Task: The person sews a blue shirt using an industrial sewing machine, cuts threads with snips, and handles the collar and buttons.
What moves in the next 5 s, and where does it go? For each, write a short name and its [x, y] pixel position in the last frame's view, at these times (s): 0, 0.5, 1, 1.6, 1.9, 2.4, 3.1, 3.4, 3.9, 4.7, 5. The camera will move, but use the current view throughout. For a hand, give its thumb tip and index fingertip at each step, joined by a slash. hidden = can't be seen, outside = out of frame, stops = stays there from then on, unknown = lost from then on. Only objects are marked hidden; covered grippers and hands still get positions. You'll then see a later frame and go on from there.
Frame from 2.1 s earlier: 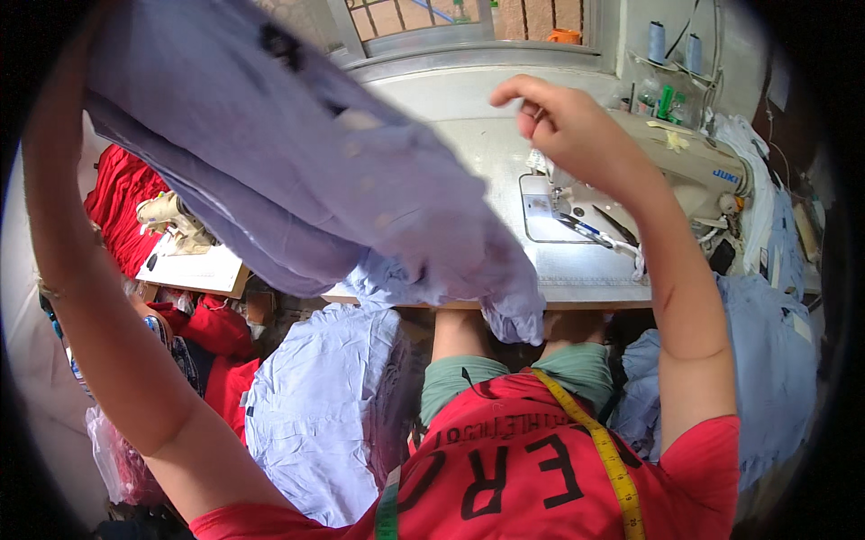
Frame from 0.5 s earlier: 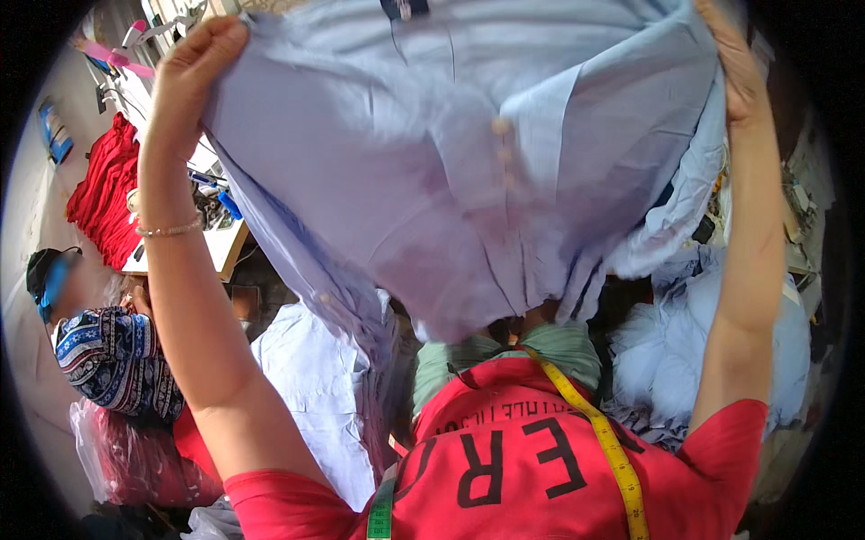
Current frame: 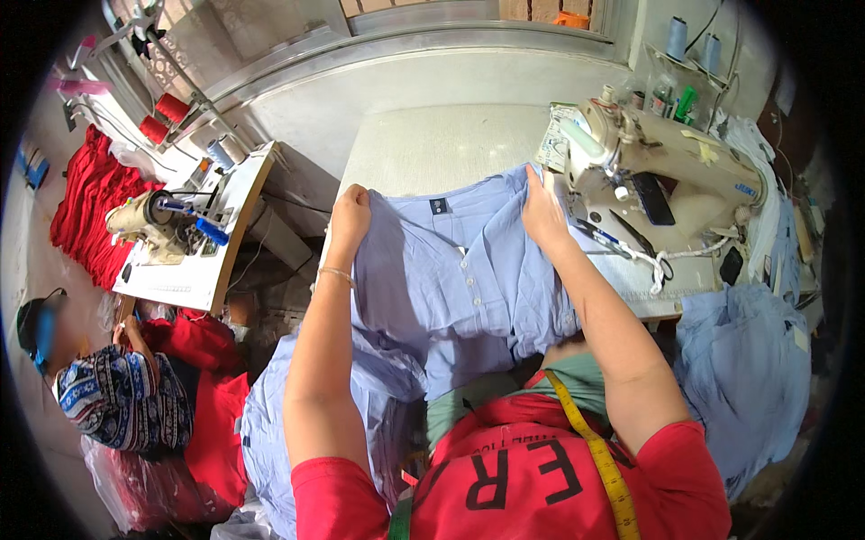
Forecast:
light blue button-front shirt: [459, 277] [475, 267] [464, 261] [467, 267] [466, 271] [461, 272] [458, 268] [453, 258] [451, 259] [448, 264] [446, 265]
left hand: [363, 193]/[362, 194] [393, 184]/[395, 176] [420, 227]/[424, 216] [444, 218]/[442, 210] [446, 220]/[446, 209] [450, 217]/[454, 202] [459, 241]/[458, 217] [494, 282]/[476, 252] [497, 279]/[478, 256] [496, 287]/[479, 261] [495, 294]/[479, 267]
right hand: [534, 200]/[530, 163] [510, 202]/[496, 188] [508, 205]/[504, 198] [493, 208]/[486, 207] [479, 208]/[479, 203] [469, 207]/[468, 202] [467, 203]/[464, 201] [464, 202]/[463, 199] [461, 206]/[460, 203] [456, 211]/[461, 210] [455, 211]/[458, 210]

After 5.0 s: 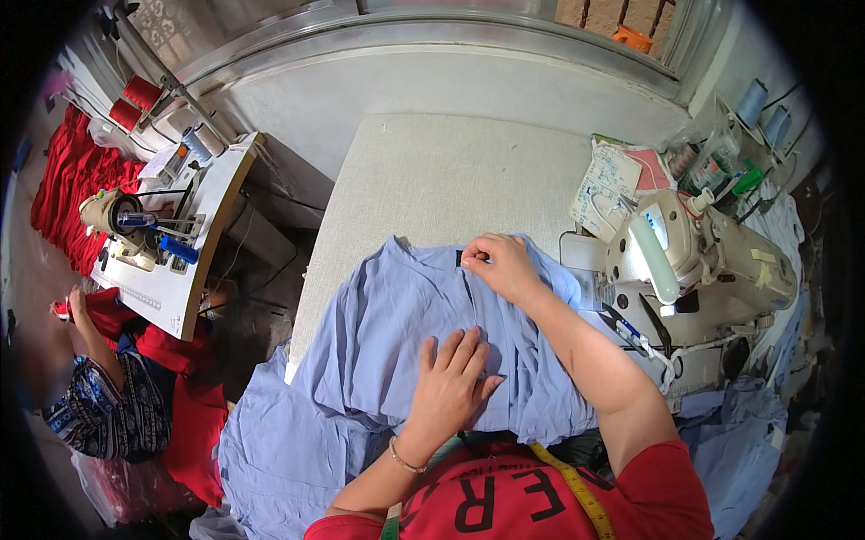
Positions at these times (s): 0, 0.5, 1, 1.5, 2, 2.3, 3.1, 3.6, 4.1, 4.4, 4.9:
left hand: [497, 379]/[484, 348] [497, 383]/[483, 351] [495, 384]/[478, 348] [487, 382]/[475, 357] [475, 382]/[468, 372] [475, 381]/[468, 371] [476, 381]/[470, 373] [474, 381]/[473, 364] [491, 380]/[479, 348] stops
right hand: [465, 265]/[469, 263] [470, 269]/[462, 278] [473, 272]/[463, 279] [471, 273]/[464, 280] [471, 268]/[462, 277] [471, 260]/[456, 265] [478, 281]/[465, 267] [471, 286]/[469, 276] [466, 281]/[469, 274] [466, 273]/[468, 265] [466, 271]/[469, 267]

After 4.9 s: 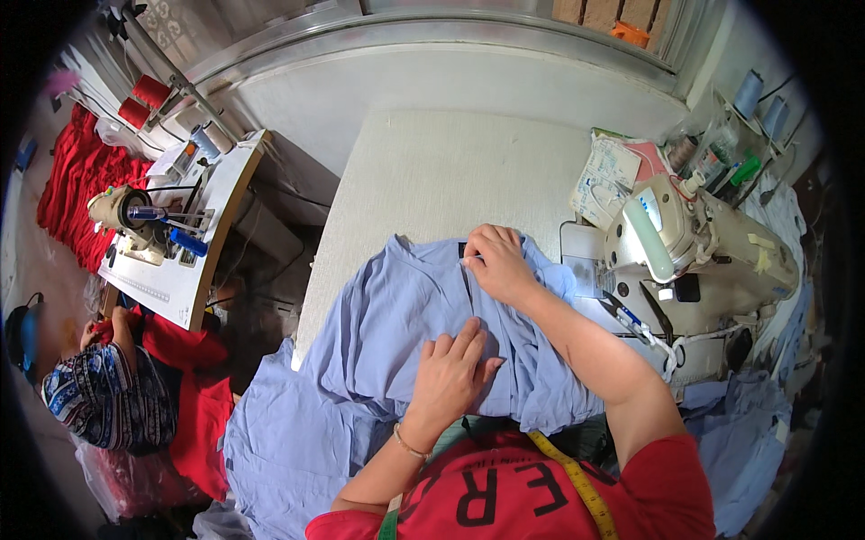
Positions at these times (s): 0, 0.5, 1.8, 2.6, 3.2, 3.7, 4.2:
left hand: [497, 363]/[482, 335] [494, 366]/[480, 338] [484, 366]/[478, 345] [490, 364]/[482, 337] [490, 361]/[482, 338] [372, 281]/[369, 272] [353, 264]/[346, 262]
right hand: [468, 261]/[471, 257] [469, 261]/[474, 259] [476, 237]/[474, 237] [532, 226]/[528, 222] [535, 245]/[539, 240] [544, 234]/[549, 229] [536, 237]/[537, 229]

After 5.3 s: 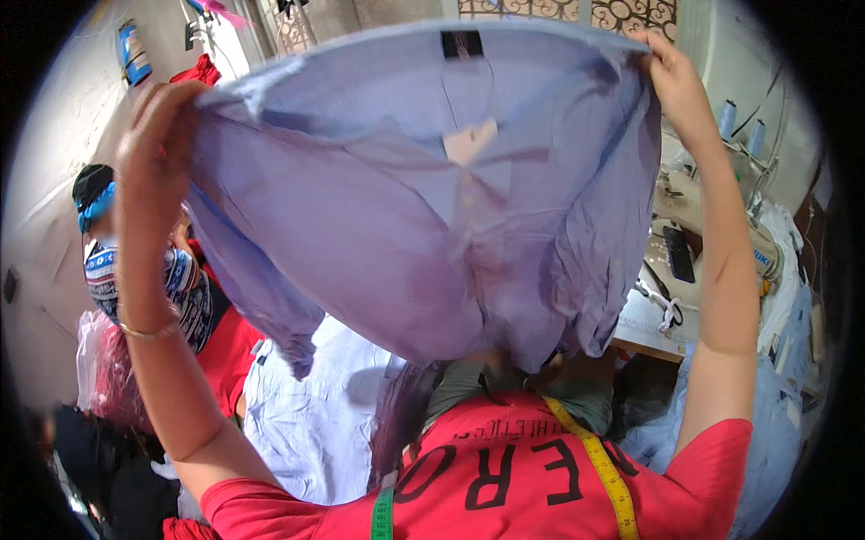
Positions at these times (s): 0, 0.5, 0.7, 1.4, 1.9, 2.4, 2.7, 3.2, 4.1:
light blue button-front shirt: [439, 202] [275, 259] [293, 288] [392, 421] [318, 411] [307, 398] [300, 402] [310, 406] [316, 408]
left hand: [185, 116]/[195, 91] [32, 198]/[28, 184] unknown
right hand: [631, 53]/[616, 37] [344, 2]/outside unknown

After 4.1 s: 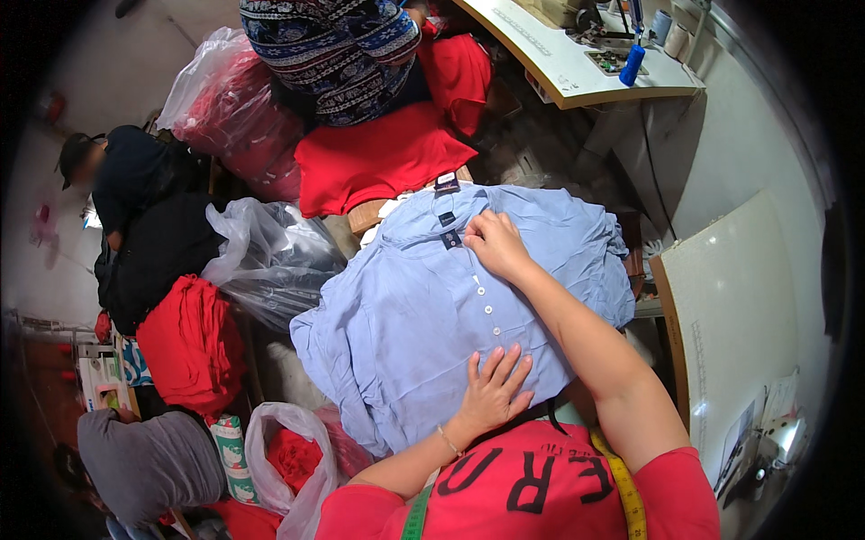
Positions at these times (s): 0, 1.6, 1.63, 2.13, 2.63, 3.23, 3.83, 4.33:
left hand: [529, 393]/[527, 359] [484, 213]/[479, 209] [493, 218]/[485, 213] [478, 168]/[482, 158] [474, 195]/[476, 186] [473, 183]/[469, 188] [477, 192]/[473, 190] [383, 229]/[387, 225]
right hand: [466, 242]/[470, 239] [496, 360]/[489, 338] [497, 360]/[490, 338] [497, 367]/[489, 344] [499, 371]/[490, 349] [506, 336]/[503, 319] [481, 227]/[489, 228] [495, 328]/[492, 313]

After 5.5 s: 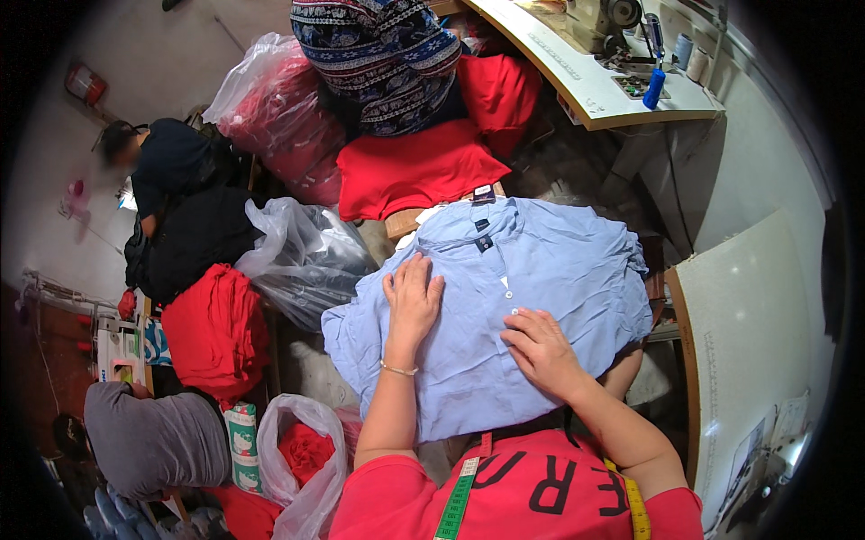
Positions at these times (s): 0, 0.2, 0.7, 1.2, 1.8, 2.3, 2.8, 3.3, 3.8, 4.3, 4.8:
light blue button-front shirt: [484, 317] [484, 317] [484, 317] [481, 319] [481, 319] [491, 341] [494, 342] [495, 345] [531, 355] [674, 408] hidden
left hand: [442, 281]/[427, 262] [451, 286]/[437, 265] [470, 295]/[459, 270] [445, 274]/[442, 260] [437, 259]/[435, 258] [486, 301]/[486, 295] [486, 274]/[484, 285] unknown
right hand: [514, 348]/[508, 335] [516, 349]/[509, 336] [517, 350]/[510, 337] [518, 351]/[511, 338] [516, 348]/[510, 335] [503, 302]/[494, 281] [536, 307]/[529, 319] [540, 313]/[534, 323] [596, 339]/[581, 344] [693, 399]/[687, 387] unknown

